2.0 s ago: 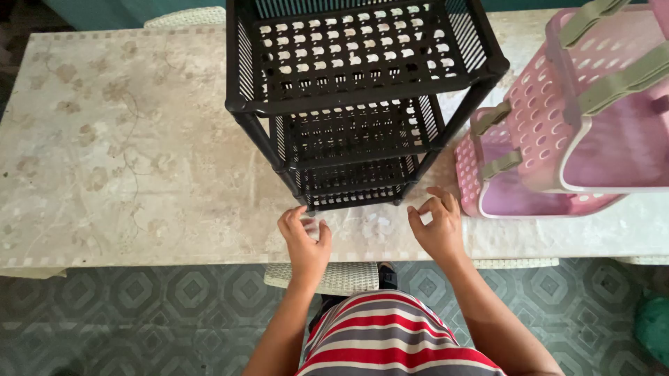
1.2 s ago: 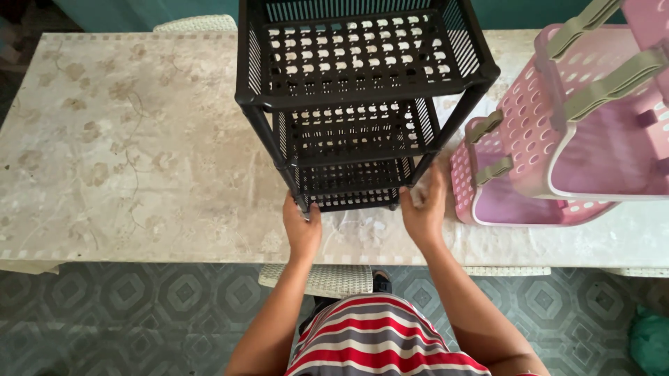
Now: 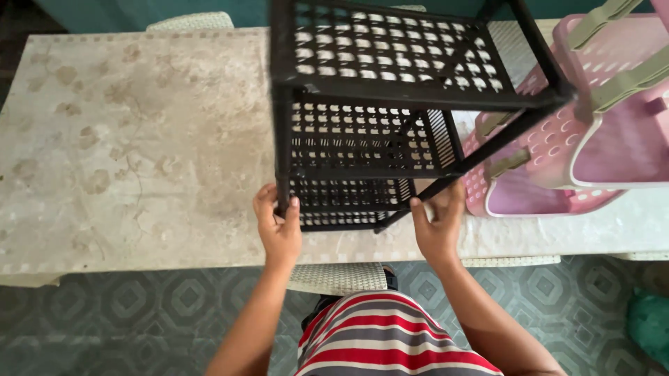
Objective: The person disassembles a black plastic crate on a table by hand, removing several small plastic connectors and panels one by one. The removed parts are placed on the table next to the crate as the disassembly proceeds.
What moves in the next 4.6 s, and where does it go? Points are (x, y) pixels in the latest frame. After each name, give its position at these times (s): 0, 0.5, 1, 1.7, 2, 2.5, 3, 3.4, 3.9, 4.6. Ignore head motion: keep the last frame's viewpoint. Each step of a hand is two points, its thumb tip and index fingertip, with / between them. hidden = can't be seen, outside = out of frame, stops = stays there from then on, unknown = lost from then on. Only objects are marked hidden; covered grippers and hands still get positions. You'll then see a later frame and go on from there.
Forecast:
black plastic tiered rack: (382, 125) (333, 122) (258, 118) (218, 120) (192, 123) (223, 146) (215, 153) (194, 149) (188, 146) (183, 148)
small black tube connector: hidden (289, 237) (232, 238) (82, 207) (30, 194) (93, 199) (102, 203) (109, 203) (117, 201) (117, 201)
small black tube connector: hidden hidden hidden (99, 150) (47, 128) (92, 128) (100, 127) (89, 124) stops
small black tube connector: (380, 228) (382, 227) (320, 220) (158, 221) (140, 222) (115, 223) (105, 213) hidden hidden hidden
left hand: (295, 199)/(284, 187) (281, 205)/(269, 194) (211, 199)/(192, 188) (105, 152)/(94, 142) (94, 143)/(88, 128) (166, 166)/(169, 153) (209, 195)/(210, 176) (98, 198)/(85, 177) (77, 200)/(79, 188) (82, 201)/(80, 184)
right hand: (416, 202)/(452, 175) (395, 212)/(441, 187) (333, 207)/(360, 171) (240, 216)/(264, 189) (221, 203)/(242, 196) (240, 222)/(252, 216) (238, 227)/(241, 218) (174, 224)/(168, 212) (88, 199)/(78, 183) (95, 199)/(87, 184)

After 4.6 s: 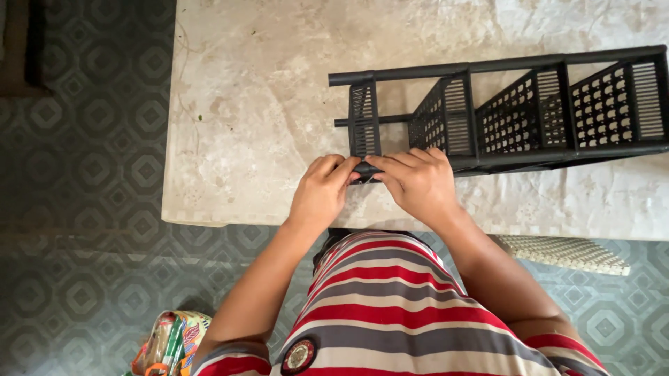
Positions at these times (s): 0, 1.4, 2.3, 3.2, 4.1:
small black tube connector: (350, 169) (349, 169) (344, 168) (349, 173) (273, 154)
left hand: (357, 176)/(360, 158) (352, 177)/(347, 160) (351, 174)/(346, 164) (359, 178)/(352, 166) (278, 159)/(271, 155)
right hand: (377, 175)/(371, 158) (370, 174)/(371, 160) (371, 173)/(372, 160) (379, 176)/(380, 163) (384, 187)/(387, 176)

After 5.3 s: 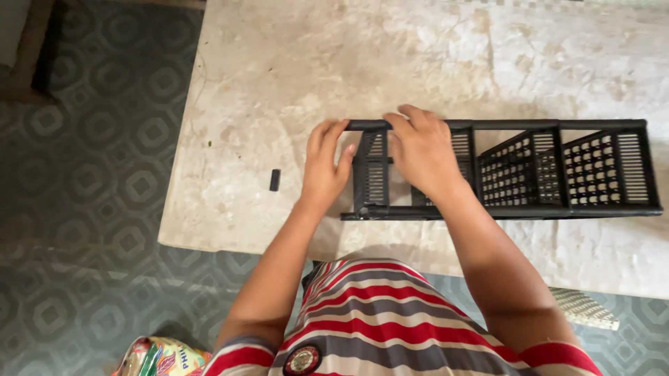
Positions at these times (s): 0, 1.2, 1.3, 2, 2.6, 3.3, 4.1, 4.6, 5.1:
black plastic tiered rack: (502, 169) (509, 169) (508, 169) (508, 169) (507, 170) (506, 182) (505, 168) (498, 158) (486, 165)
small black tube connector: (350, 125) (374, 126) (371, 126) (368, 128) (371, 129) (272, 156) (269, 177) (263, 164) (255, 178)
left hand: (348, 150)/(342, 127) (364, 135)/(360, 122) (362, 131)/(361, 126) (366, 135)/(362, 124) (365, 129)/(365, 126) (275, 157)/(268, 150) (271, 179)/(265, 173) (285, 176)/(280, 163) (371, 223)/(336, 172)
right hand: (393, 139)/(389, 118) (384, 136)/(379, 125) (384, 137)/(379, 126) (385, 136)/(379, 123) (385, 136)/(380, 125) (388, 143)/(383, 131) (391, 208)/(390, 182) (391, 214)/(393, 192) (393, 192)/(395, 173)

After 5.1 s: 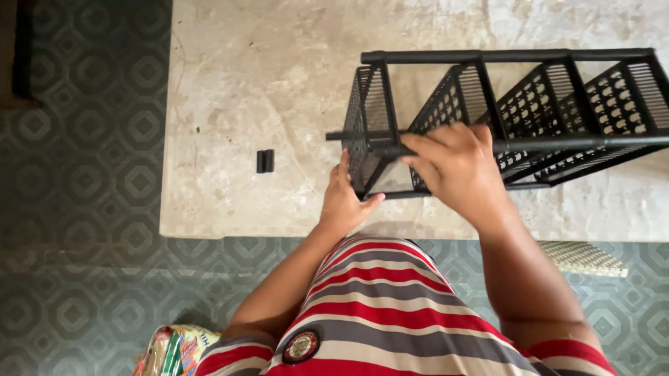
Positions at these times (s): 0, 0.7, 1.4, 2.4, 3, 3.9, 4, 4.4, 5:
black plastic tiered rack: (502, 123) (481, 123) (480, 130) (480, 126) (478, 125) (483, 127) (484, 128) (480, 130) (475, 126)
small black tube connector: hidden hidden (337, 193) (345, 191) (350, 189) (344, 195) (332, 192) (277, 165) (251, 175)
small black tube connector: (333, 136) hidden hidden hidden hidden hidden hidden (342, 194) (343, 196)
left hand: (383, 197)/(342, 148) (369, 177)/(343, 160) (343, 198)/(336, 180) (352, 197)/(346, 187) (354, 202)/(350, 182) (347, 199)/(347, 187) (336, 194)/(334, 184) (289, 161)/(279, 157) (354, 208)/(341, 179)
right hand: (405, 163)/(406, 142) (374, 88)/(370, 57) (365, 202)/(371, 184) (368, 198)/(373, 179) (367, 196)/(373, 177) (369, 197)/(375, 179) (368, 198)/(376, 180) (371, 199)/(381, 181) (380, 198)/(385, 181)

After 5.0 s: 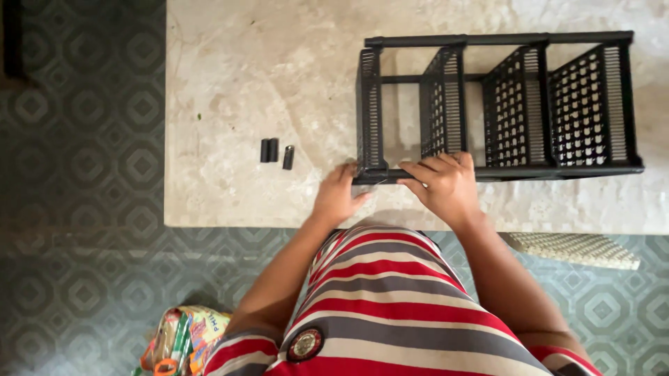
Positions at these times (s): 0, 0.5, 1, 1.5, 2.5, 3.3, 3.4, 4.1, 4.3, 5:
black plastic tiered rack: (498, 107) (508, 140) (512, 119) (506, 106) stops
small black tube connector: (360, 181) (355, 176) (349, 170) (339, 161) stops
left hand: (369, 194)/(355, 165) (369, 183)/(345, 178) (359, 157)/(340, 160) (353, 169)/(342, 152) (351, 167)/(341, 153) (352, 170)/(345, 153) (351, 169)/(345, 153) (353, 171)/(348, 155) (352, 170)/(345, 153) (350, 175)/(341, 151)
right hand: (399, 182)/(404, 165) (409, 106)/(408, 80) (395, 93)/(392, 64) (376, 169)/(372, 145) stops

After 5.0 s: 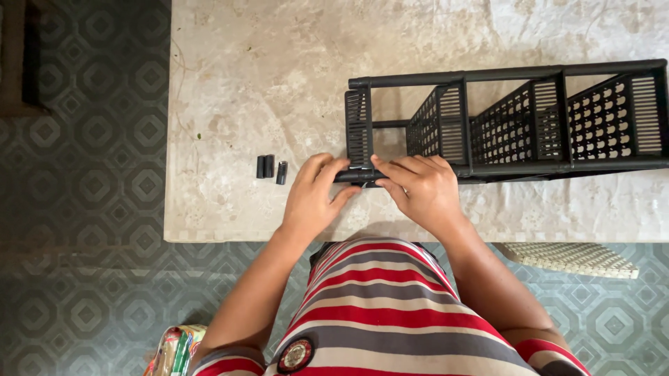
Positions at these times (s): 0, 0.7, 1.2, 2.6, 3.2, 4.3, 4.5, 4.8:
black plastic tiered rack: (502, 123) (500, 124) (503, 125) (472, 127) (480, 131) (478, 122) stops
small black tube connector: (342, 176) (344, 178) (342, 180) (252, 169) (231, 179) stops
left hand: (354, 189)/(344, 166) (354, 185)/(348, 169) (352, 189)/(345, 167) (263, 166)/(249, 157) (356, 190)/(354, 174) stops
right hand: (378, 183)/(375, 160) (378, 182)/(376, 161) (379, 183)/(375, 162) (411, 165)/(408, 154) (364, 186)/(372, 178) (365, 189)/(369, 174) (365, 186)/(366, 172) (369, 187)/(373, 172)

